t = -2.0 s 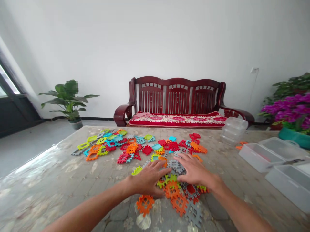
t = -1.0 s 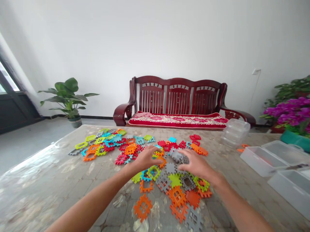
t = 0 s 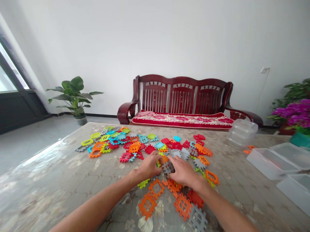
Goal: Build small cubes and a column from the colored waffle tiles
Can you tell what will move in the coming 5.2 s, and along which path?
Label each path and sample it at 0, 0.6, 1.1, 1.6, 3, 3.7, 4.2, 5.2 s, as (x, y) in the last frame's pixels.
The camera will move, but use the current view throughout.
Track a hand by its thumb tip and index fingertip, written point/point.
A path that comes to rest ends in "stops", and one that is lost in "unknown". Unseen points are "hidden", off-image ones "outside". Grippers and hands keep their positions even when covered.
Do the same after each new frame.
pile of colored waffle tiles: (166, 156) (168, 155) (169, 156) (168, 154) (164, 153) (160, 154) (159, 150) (157, 151)
left hand: (159, 168)/(161, 166) (163, 159)/(164, 152) (159, 163)/(163, 157) (163, 154)/(165, 152) (158, 151)/(161, 144) (141, 179)/(155, 169) (143, 162)/(151, 157) (144, 178)/(148, 168)
right hand: (170, 177)/(167, 160) (185, 169)/(182, 155) (184, 177)/(182, 163) (186, 153)/(186, 144) (185, 163)/(180, 156) (174, 189)/(167, 183) (177, 157)/(174, 150) (158, 180)/(155, 173)

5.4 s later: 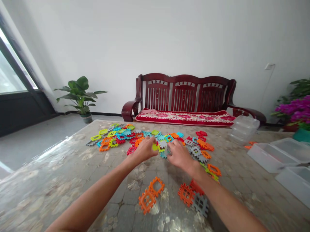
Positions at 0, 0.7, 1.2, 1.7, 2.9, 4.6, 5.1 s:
pile of colored waffle tiles: (162, 144) (160, 144) (162, 144) (163, 143) (159, 143) (159, 150) (160, 151)
orange window waffle tile: (147, 201) (152, 187) (159, 172) (172, 156) hidden hidden hidden
gray window waffle tile: (201, 205) (197, 197) (187, 177) (187, 164) hidden hidden hidden
left hand: (155, 152)/(157, 145) (146, 199)/(164, 182) (157, 178)/(164, 168) (164, 170)/(169, 155) (148, 143)/(145, 139) (129, 126)/(127, 126) (123, 127)/(122, 127)
right hand: (170, 154)/(168, 149) (202, 216)/(180, 181) (194, 182)/(178, 164) (200, 166)/(196, 147) (205, 144)/(205, 139) (212, 150)/(210, 149) (214, 152)/(212, 151)

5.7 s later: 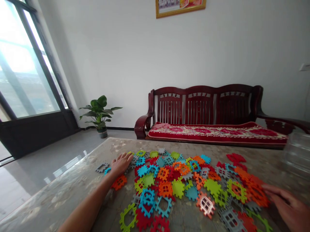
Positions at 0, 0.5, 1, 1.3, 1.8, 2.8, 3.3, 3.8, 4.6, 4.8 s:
pile of colored waffle tiles: (180, 182) (183, 182) (191, 182) (192, 185) (195, 190) (191, 196) stops
blue frame waffle tile: (111, 173) (111, 173) (111, 173) (111, 173) (111, 173) (116, 173) (118, 176) (117, 178) (119, 174) (119, 176)
left hand: (132, 156)/(133, 154) (146, 146)/(145, 146) (169, 151)/(169, 149) (173, 154)/(173, 152) (185, 156)/(185, 157) (115, 164)/(114, 160) (120, 164)/(120, 159) (111, 191)/(122, 170) (116, 184)/(122, 172) (117, 184)/(122, 172)
right hand: (270, 192)/(263, 189) (272, 192)/(263, 187) (250, 168)/(245, 161) (226, 154)/(232, 150) (231, 161)/(229, 158) (237, 161)/(233, 158) unknown

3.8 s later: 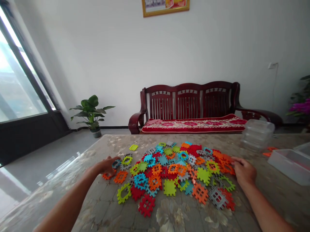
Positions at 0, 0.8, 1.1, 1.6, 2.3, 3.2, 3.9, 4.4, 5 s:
left hand: (111, 174)/(119, 159) (115, 169)/(119, 161) (116, 169)/(119, 160) unknown

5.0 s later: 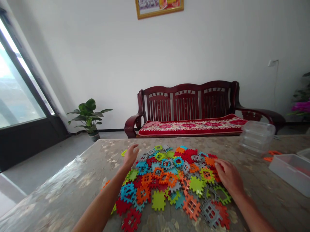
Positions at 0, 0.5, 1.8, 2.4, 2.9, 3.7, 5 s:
pile of colored waffle tiles: (169, 180) (169, 180) hidden (174, 182) (174, 182) (167, 181) (183, 179)
left hand: (139, 147)/(138, 145) (136, 155)/(134, 151) unknown
right hand: (217, 163)/(214, 161) (215, 164)/(215, 160) (215, 163)/(215, 160) (214, 163)/(212, 160) (216, 163)/(212, 161) (179, 185)/(176, 167) (167, 161)/(163, 153)

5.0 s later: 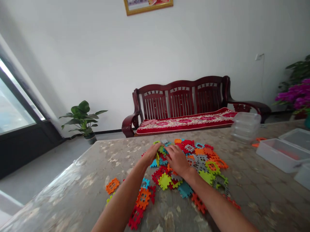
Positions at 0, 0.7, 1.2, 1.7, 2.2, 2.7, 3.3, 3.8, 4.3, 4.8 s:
left hand: (162, 144)/(164, 147) (115, 206)/(122, 170) (134, 189)/(135, 175) (153, 163)/(150, 157) (151, 186)/(156, 160) (139, 210)/(155, 186) (145, 192)/(152, 186) (150, 196)/(157, 184) (162, 156)/(159, 147) (188, 209)/(185, 172)
right hand: (166, 155)/(162, 148) (157, 211)/(151, 176) (140, 199)/(137, 176) (155, 168)/(149, 154) (188, 154)/(182, 144) (212, 152)/(208, 147) (219, 153)/(217, 149) (219, 153)/(217, 150) (219, 153)/(217, 150) (219, 150)/(217, 147)

